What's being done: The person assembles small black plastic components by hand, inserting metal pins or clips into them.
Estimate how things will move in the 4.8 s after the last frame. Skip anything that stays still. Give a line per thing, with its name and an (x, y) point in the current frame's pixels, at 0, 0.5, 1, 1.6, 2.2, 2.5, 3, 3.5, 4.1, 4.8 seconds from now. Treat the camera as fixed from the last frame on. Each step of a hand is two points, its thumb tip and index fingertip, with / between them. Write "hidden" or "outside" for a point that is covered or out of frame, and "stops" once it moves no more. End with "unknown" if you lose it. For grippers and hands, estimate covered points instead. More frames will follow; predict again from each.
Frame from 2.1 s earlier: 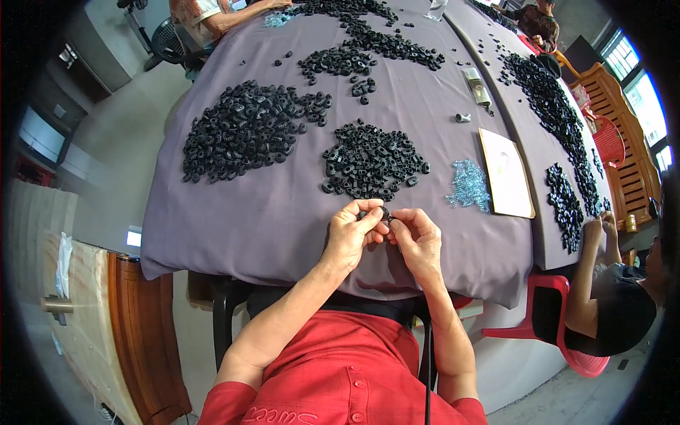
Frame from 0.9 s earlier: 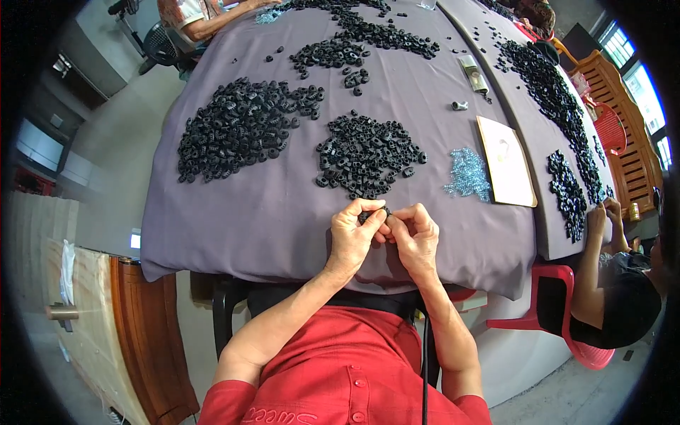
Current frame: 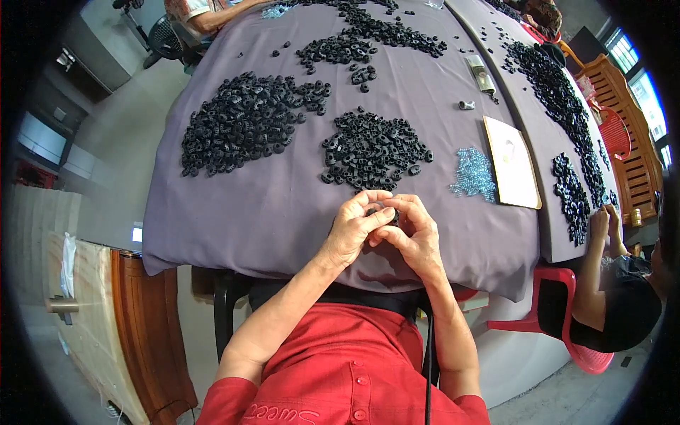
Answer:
right hand: (378, 230)/(387, 203) (381, 230)/(387, 206) (381, 227)/(388, 208) (380, 229)/(386, 202) (382, 224)/(387, 202) (382, 225)/(384, 207) (382, 224)/(386, 205) (380, 222)/(385, 208) (462, 203)/(464, 198) (463, 199)/(464, 187)

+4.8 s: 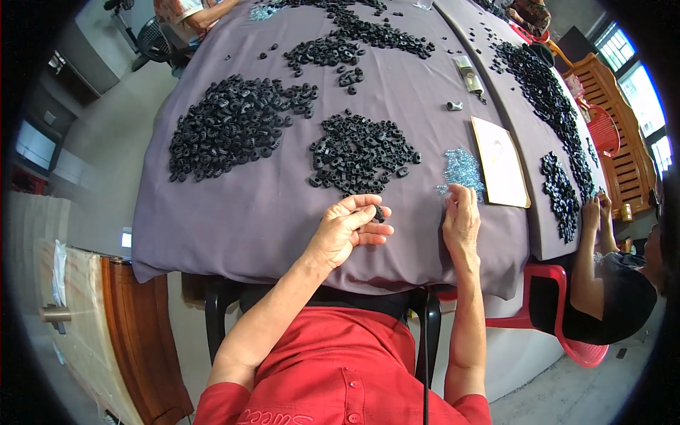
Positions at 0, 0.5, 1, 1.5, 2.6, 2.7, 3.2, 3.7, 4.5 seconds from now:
small black plastic clip: (378, 215) (372, 217) (360, 215) hidden hidden hidden hidden hidden hidden
left hand: (372, 206)/(379, 200) (367, 203)/(377, 201) (354, 198)/(368, 194) (205, 298)/(214, 298) (257, 262)/(254, 260) (304, 244)/(302, 239) (404, 181)/(400, 174) (401, 180)/(407, 174) (398, 204)/(408, 198)
right hand: (453, 200)/(454, 189) (442, 201)/(446, 196) (416, 206)/(421, 200) (420, 204)/(424, 199) (419, 206)/(417, 200) (419, 206)/(418, 199) (418, 208)/(416, 201) (420, 209)/(419, 200) (421, 212)/(421, 205)

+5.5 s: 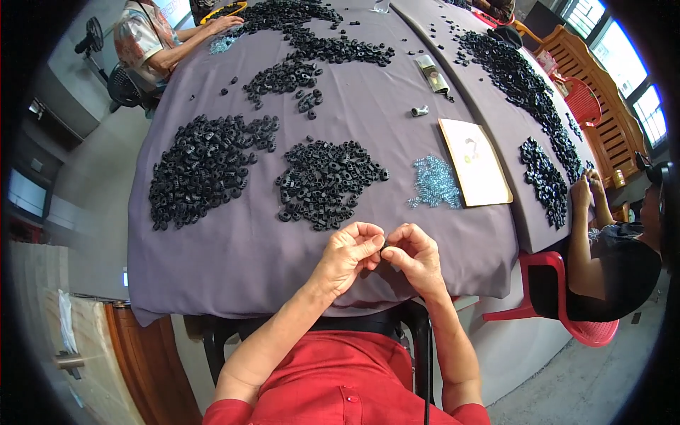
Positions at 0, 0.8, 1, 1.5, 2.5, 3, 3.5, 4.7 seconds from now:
small black plastic clip half: (382, 245) (376, 248) (379, 248) (360, 244) (344, 235) (356, 228) (376, 219) (378, 224)
small black plastic clip half: hidden hidden hidden hidden (363, 197) (389, 203) (385, 225) (381, 231)
left hand: (379, 236)/(382, 235) (368, 241)/(370, 236) (374, 244)/(376, 237) (353, 235)/(353, 230) (337, 228)/(339, 224) (348, 220)/(351, 217) (370, 211)/(369, 210) (375, 221)/(375, 218)
right hand: (385, 248)/(391, 242) (376, 254)/(382, 245) (377, 253)/(379, 239) (377, 261)/(374, 242) (369, 199)/(368, 192) (392, 202)/(391, 196) (389, 227)/(387, 219) (386, 230)/(387, 231)

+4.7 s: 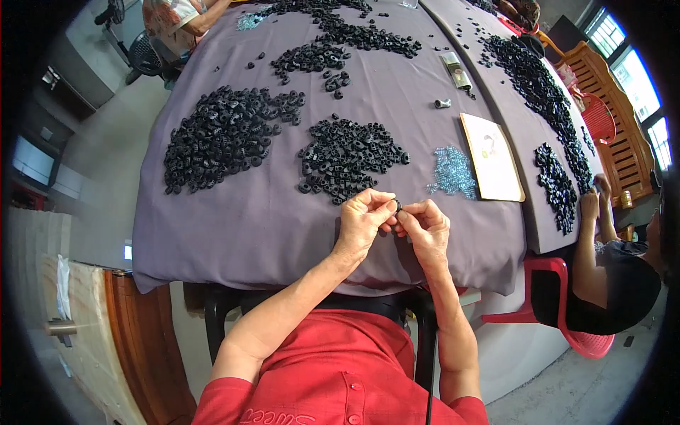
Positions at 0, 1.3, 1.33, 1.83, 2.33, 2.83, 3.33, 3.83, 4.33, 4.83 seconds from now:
small black plastic clip half: (396, 205) (392, 214) (392, 215) (396, 215) (389, 219) (389, 220) (382, 221) hidden hidden hidden
small black plastic clip half: (398, 212) (394, 217) (394, 218) (398, 217) (390, 222) (390, 223) (383, 223) hidden hidden hidden
left hand: (394, 202)/(393, 199) (384, 205)/(382, 197) (385, 205)/(382, 198) (388, 207)/(378, 202) (385, 205)/(382, 201) (386, 206)/(384, 204) (390, 203)/(394, 206) (417, 192)/(419, 186) (416, 191)/(412, 190) (411, 192)/(408, 190)
right hand: (403, 212)/(404, 213) (383, 226)/(385, 204) (383, 226)/(385, 204) (386, 222)/(388, 206) (432, 202)/(435, 194) (438, 206)/(441, 201) (428, 198)/(430, 191) (433, 198)/(437, 189) (430, 199)/(427, 186) (431, 196)/(432, 185)

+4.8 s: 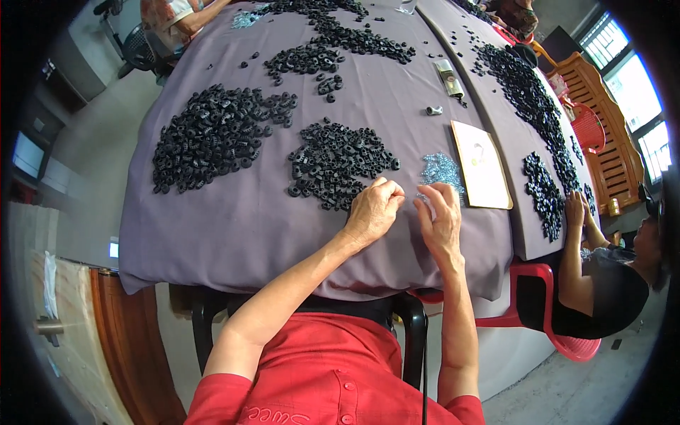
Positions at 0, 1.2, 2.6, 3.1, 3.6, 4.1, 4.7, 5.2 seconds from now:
small black plastic clip half: hidden hidden (340, 210) (351, 220) (353, 223) (349, 219) (343, 212) (350, 202)
small black plastic clip half: hidden hidden hidden hidden hidden hidden (362, 196) (375, 206)
left hand: (399, 197)/(396, 196) (182, 293)/(177, 285) (346, 217)/(340, 200) (357, 228)/(351, 214) (353, 230)/(354, 216) (348, 223)/(349, 213) (344, 217)/(341, 208) (345, 202)/(350, 196)
right hand: (419, 202)/(421, 191) (410, 196)/(409, 197) (393, 210)/(394, 204) (368, 223)/(368, 218) (366, 224)/(366, 221) (358, 227)/(357, 218) (365, 200)/(367, 192) (379, 203)/(375, 201)

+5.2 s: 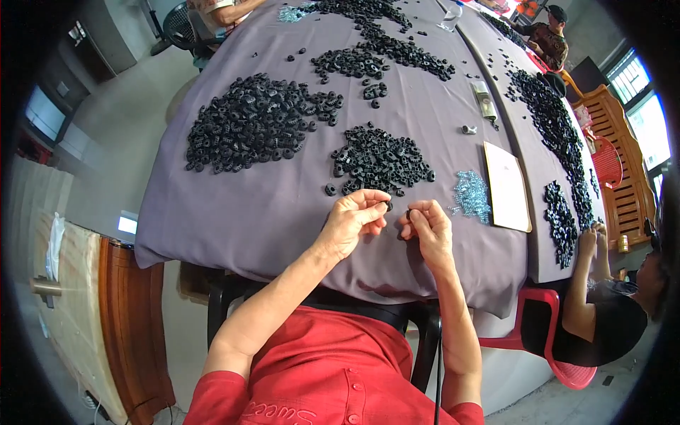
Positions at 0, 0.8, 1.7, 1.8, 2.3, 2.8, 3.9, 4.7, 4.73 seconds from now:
small black plastic clip half: (388, 206) (400, 215) (398, 217) (398, 216) (396, 218) (393, 222) (404, 225) hidden hidden
small black plastic clip half: (409, 214) (403, 219) (401, 220) (401, 219) (397, 222) (395, 224) (404, 228) hidden hidden
left hand: (384, 206)/(388, 200) (396, 210)/(398, 207) (395, 211)/(397, 207) (395, 211)/(397, 206) (394, 214)/(397, 209) (392, 216)/(391, 201) (398, 212)/(402, 205) (186, 272)/(189, 269) (187, 270)/(190, 267)
right hand: (413, 211)/(410, 209) (407, 223)/(408, 219) (403, 222)/(407, 222) (403, 221)/(408, 222) (400, 223)/(404, 222) (386, 236)/(394, 212) (397, 233)/(404, 211) (420, 217)/(416, 209) (421, 218)/(418, 209)

